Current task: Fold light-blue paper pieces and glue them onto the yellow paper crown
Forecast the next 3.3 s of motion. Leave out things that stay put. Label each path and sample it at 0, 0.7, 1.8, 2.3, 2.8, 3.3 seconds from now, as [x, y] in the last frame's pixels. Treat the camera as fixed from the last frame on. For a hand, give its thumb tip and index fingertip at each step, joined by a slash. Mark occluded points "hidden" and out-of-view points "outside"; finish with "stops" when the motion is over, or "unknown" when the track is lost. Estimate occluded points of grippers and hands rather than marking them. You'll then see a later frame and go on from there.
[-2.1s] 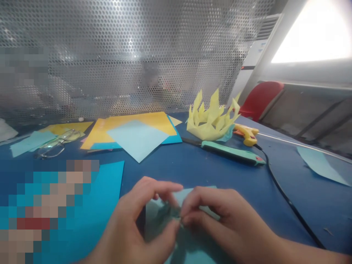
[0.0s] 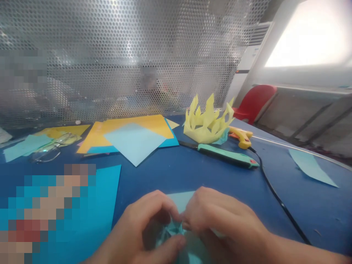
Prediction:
folded light-blue paper ornament: [173, 231] [176, 220] [173, 221] [180, 210] [172, 191] [173, 194]
left hand: [184, 236]/[179, 230] [174, 218]/[170, 227] [188, 245]/[179, 217] [172, 219]/[181, 205] [168, 198]/[167, 195] [168, 198]/[163, 203]
right hand: [192, 214]/[202, 245] [183, 214]/[183, 227] [188, 205]/[196, 202] [185, 198]/[203, 184] [197, 156]/[197, 140] [210, 122]/[210, 118]

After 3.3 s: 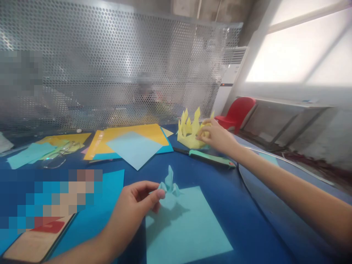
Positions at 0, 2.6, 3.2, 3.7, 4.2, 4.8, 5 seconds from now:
folded light-blue paper ornament: [169, 186] [177, 195] stops
yellow paper crown: [195, 133] [159, 159] stops
left hand: [166, 188]/[162, 193] [173, 199]/[166, 200] [172, 200]/[167, 201] [172, 199]/[167, 201] [173, 199]/[167, 201] [173, 198]/[167, 198] [173, 198]/[166, 198]

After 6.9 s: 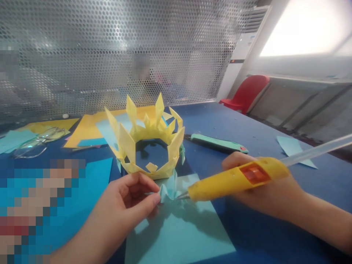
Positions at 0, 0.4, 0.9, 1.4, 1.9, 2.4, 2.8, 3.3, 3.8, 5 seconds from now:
yellow hot glue gun: [239, 179] [240, 177] [243, 177] [256, 165] [258, 181] [248, 185] [249, 184] [252, 183] [251, 183] [252, 176]
right hand: [225, 174]/[231, 176] [224, 172]/[230, 173] [227, 172]/[231, 174] [227, 164]/[235, 164] [221, 177]/[231, 172] [222, 178]/[224, 175] [224, 176]/[225, 175] [226, 177]/[226, 174] [225, 175]/[226, 175] [229, 170]/[227, 170]

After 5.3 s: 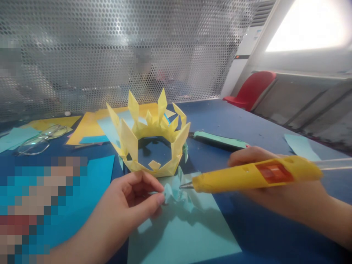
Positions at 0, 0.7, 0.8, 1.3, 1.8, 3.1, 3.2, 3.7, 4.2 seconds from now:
folded light-blue paper ornament: [175, 189] [176, 189] [176, 190] [176, 193] [176, 193] [186, 204] [188, 205] [175, 202] [187, 237]
yellow hot glue gun: [259, 175] [258, 173] [257, 171] [256, 168] [248, 167] [235, 129] [234, 129] [239, 132] [239, 132]
left hand: [168, 197]/[160, 196] [169, 197]/[161, 194] [171, 198]/[162, 196] [168, 197]/[161, 195] [171, 201]/[163, 198] [168, 206]/[169, 195] [169, 206]/[168, 200] [163, 198]/[161, 194] [168, 203]/[168, 198]
right hand: [236, 167]/[234, 167] [236, 165]/[235, 165] [237, 166]/[235, 165] [237, 164]/[236, 163] [234, 162]/[235, 162] [251, 122]/[248, 120] [250, 123]/[247, 121] [197, 184]/[186, 187] [196, 218]/[201, 222]

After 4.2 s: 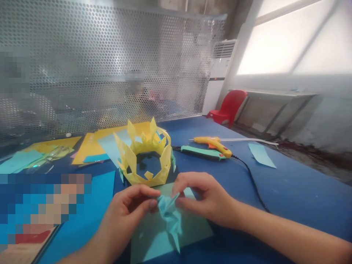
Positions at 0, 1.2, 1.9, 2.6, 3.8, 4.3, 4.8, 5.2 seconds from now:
folded light-blue paper ornament: [169, 214] [175, 180] [170, 181] [171, 183] [172, 170] [169, 177] [167, 184] [172, 186]
yellow paper crown: [145, 157] [147, 164] [147, 164] [144, 168] [143, 149] [141, 159] [139, 161] [145, 163]
left hand: [158, 198]/[159, 195] [178, 158]/[163, 112] [178, 169]/[163, 169] [188, 180]/[168, 179] [172, 177]/[166, 174] [167, 183]/[154, 171] [164, 190]/[154, 176] [165, 195]/[145, 201]
right hand: [173, 199]/[176, 202] [177, 187]/[185, 188] [168, 178]/[174, 186] [168, 179]/[173, 183] [181, 179]/[172, 174] [177, 178]/[177, 170] [178, 181]/[169, 176] [182, 185]/[189, 181]

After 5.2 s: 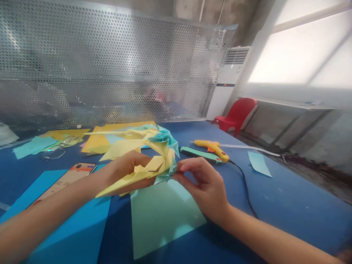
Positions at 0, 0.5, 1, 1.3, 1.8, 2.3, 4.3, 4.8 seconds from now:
folded light-blue paper ornament: [166, 175] [165, 198] [177, 162] [178, 152] [165, 162] [162, 164] [157, 173] [155, 171]
yellow paper crown: [146, 156] [152, 166] [159, 152] [164, 145] [161, 145] [162, 148] [152, 147] [148, 147]
yellow hot glue gun: [212, 148] [212, 148] [212, 148] [212, 148] [212, 148] [212, 148] [208, 145] [212, 139]
left hand: [159, 181]/[142, 184] [154, 195]/[145, 198] [137, 126]/[122, 101] [183, 199]/[174, 203] [167, 166]/[172, 172] [164, 167]/[162, 170] [161, 177]/[160, 165] [160, 175]/[155, 177]
right hand: [175, 174]/[181, 171] [169, 202]/[166, 195] [177, 164]/[174, 169] [180, 155]/[176, 161] [167, 170]/[166, 182] [172, 182]/[163, 177] [207, 145]/[208, 144] [212, 143]/[210, 144]

